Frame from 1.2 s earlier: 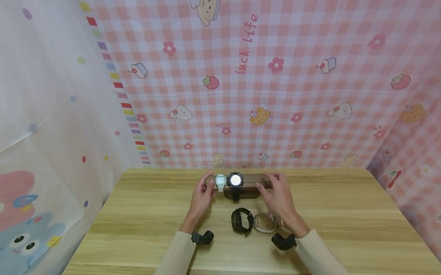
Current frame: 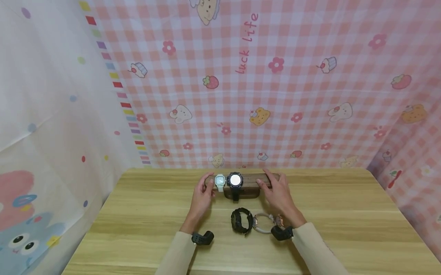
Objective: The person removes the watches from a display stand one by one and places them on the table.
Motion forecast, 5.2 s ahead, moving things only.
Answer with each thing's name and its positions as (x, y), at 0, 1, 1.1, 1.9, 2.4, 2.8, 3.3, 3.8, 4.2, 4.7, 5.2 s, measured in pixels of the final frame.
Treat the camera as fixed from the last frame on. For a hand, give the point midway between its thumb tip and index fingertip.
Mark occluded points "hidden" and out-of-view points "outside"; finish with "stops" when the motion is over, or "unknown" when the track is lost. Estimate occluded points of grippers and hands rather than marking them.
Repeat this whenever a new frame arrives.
mint green digital watch: (220, 182) (220, 182) (220, 181) (220, 181) (219, 181) (215, 181) (210, 181) (205, 184) (202, 188) (206, 197) (214, 206)
left hand: (212, 174) (212, 174) (216, 175) (223, 177) (222, 178) (218, 178) (214, 178) (210, 179) (207, 183) (210, 193) (218, 202)

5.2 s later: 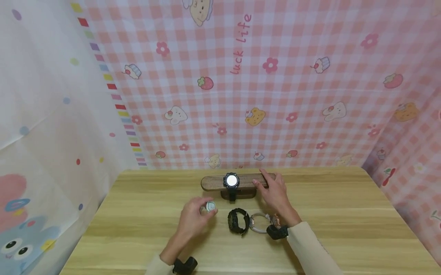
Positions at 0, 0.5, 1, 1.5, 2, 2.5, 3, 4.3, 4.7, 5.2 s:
mint green digital watch: (210, 207) (215, 213) (218, 215) (219, 217) (219, 219) (218, 221) (213, 221) stops
left hand: (215, 203) (219, 208) (222, 210) (223, 213) (224, 215) (224, 216) (223, 211) (230, 179) (231, 179) (227, 178)

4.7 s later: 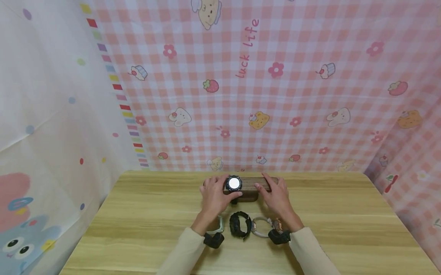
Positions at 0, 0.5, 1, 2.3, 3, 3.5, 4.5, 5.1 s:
black round-faced watch: (234, 184) (229, 184) (225, 184) (209, 185) (199, 187) (191, 195) (189, 213) (190, 216)
left hand: (234, 182) (230, 180) (226, 181) (210, 182) (201, 184) (195, 192) (194, 210) (196, 212)

